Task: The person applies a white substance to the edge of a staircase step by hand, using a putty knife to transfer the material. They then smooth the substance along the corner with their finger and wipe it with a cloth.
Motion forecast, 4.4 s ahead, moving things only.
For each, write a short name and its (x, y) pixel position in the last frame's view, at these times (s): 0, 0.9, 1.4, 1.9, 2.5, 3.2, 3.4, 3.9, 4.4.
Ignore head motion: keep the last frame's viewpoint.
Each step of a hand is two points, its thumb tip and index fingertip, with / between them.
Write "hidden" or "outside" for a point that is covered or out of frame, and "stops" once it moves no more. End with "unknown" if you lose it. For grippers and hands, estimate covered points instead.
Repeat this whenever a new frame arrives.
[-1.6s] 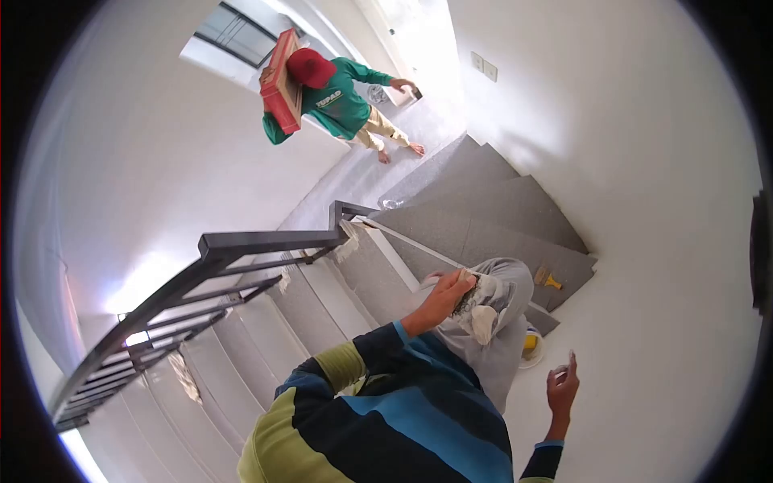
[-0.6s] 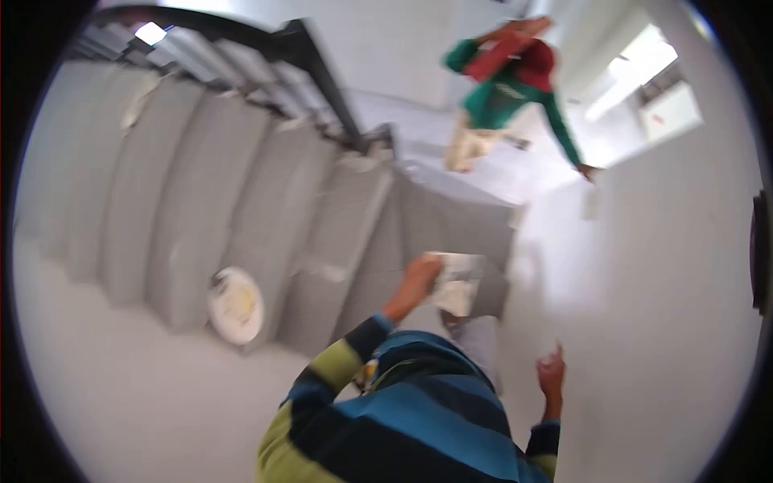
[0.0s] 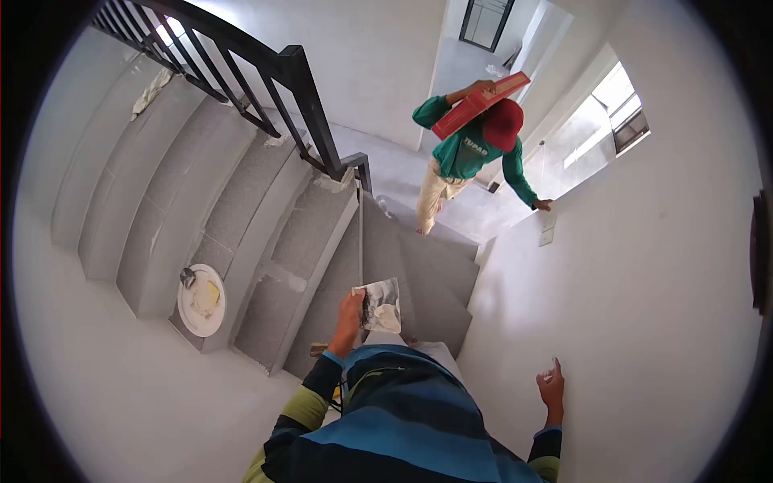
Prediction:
metal putty knife with white putty: (378, 305) (351, 347) (297, 350) (270, 358) (297, 351) (290, 340) (289, 343) (299, 344) (259, 414)
left hand: (359, 288)/(369, 290) (326, 338)/(337, 336) (272, 349)/(279, 342) (246, 357)/(253, 346) (271, 350)/(278, 342) (271, 349)/(276, 341) (270, 353)/(275, 346) (280, 353)/(283, 346) (130, 384)/(114, 399)
right hand: (538, 374)/(554, 354) (527, 383)/(540, 359) (486, 378)/(491, 347) unknown

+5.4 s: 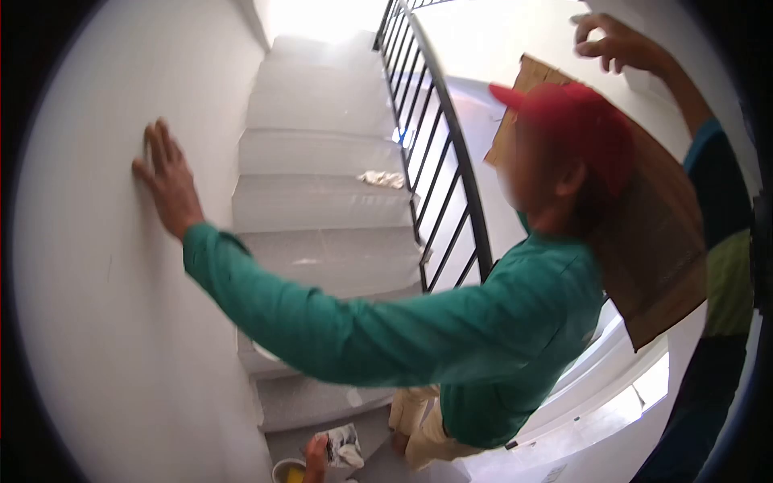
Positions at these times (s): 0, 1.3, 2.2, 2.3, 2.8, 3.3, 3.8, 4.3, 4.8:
metal putty knife with white putty: (342, 447) (313, 455) (311, 436) (310, 438) (318, 443) (315, 452) (314, 449) (313, 445) (313, 442)
left hand: (305, 397)/(299, 390) (289, 452)/(296, 449) (304, 423)/(314, 422) (303, 425)/(313, 423) (305, 429)/(316, 427) (290, 441)/(302, 438) (290, 437)/(300, 438) (290, 432)/(299, 434) (290, 430)/(299, 432)
right hand: (575, 47)/(577, 41) (682, 89)/(681, 64) (626, 32)/(648, 16) (627, 30)/(648, 15) (650, 43)/(668, 26) (635, 46)/(650, 20) (611, 81)/(623, 31) (518, 368)/(538, 316) outside/(460, 472)

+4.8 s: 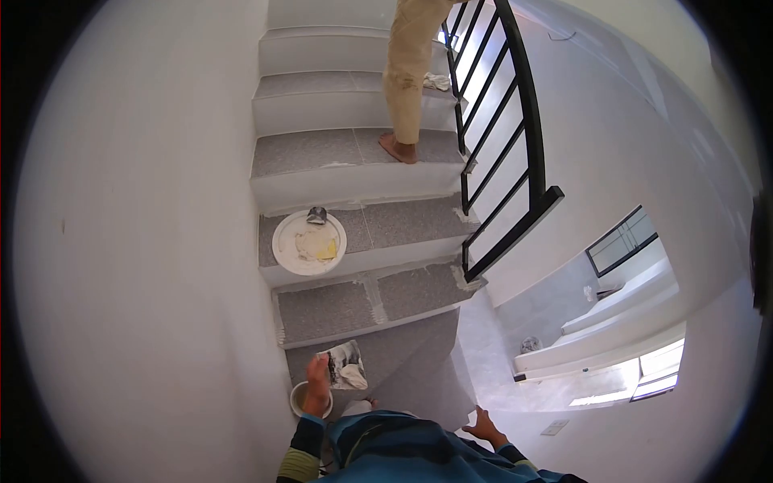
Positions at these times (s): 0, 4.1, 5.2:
metal putty knife with white putty: (344, 366) hidden (325, 313)

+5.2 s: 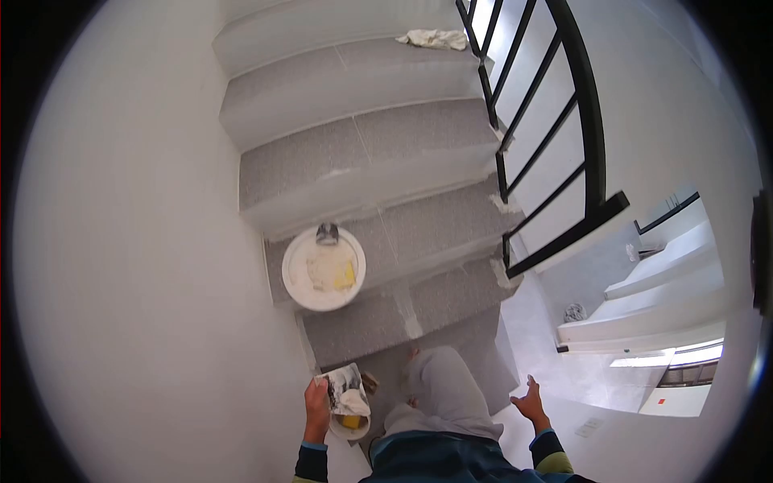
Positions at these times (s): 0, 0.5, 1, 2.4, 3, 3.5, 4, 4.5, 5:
metal putty knife with white putty: (345, 391) (312, 331) hidden outside hidden outside outside outside hidden
left hand: (322, 379)/(331, 374) (281, 334)/(296, 333) (274, 107)/(291, 111) outside unknown
right hand: (510, 398)/(530, 375) (534, 245)/(550, 207) unknown

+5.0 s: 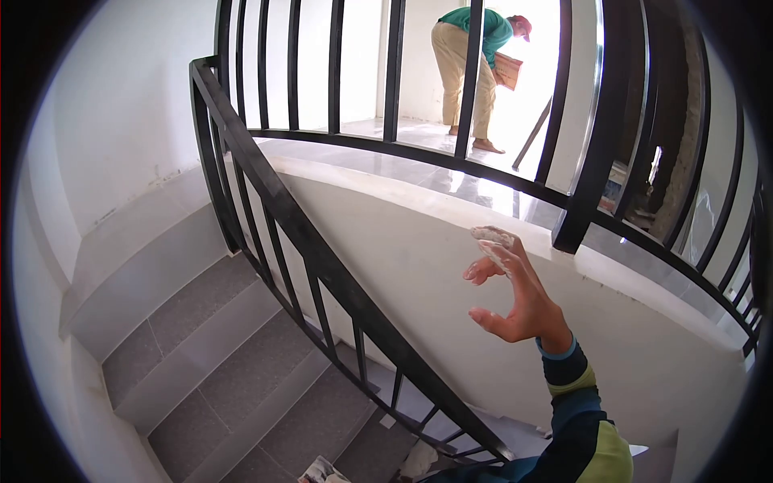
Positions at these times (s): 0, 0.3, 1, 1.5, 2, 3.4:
right hand: (476, 306)/(481, 240) (482, 312)/(493, 244) (479, 322)/(492, 252) (480, 329)/(497, 256) (485, 332)/(506, 261) (447, 320)/(437, 260)

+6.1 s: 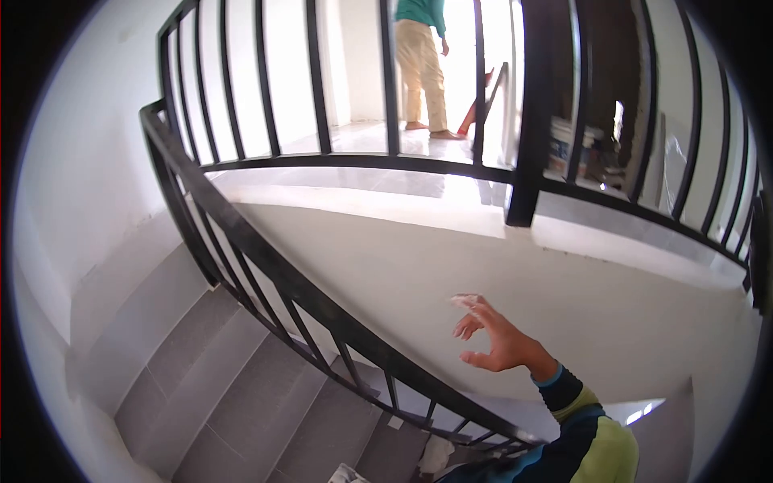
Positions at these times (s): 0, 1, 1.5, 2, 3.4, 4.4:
metal putty knife with white putty: hidden (449, 385) (438, 379) (430, 379) (424, 378) (560, 450)

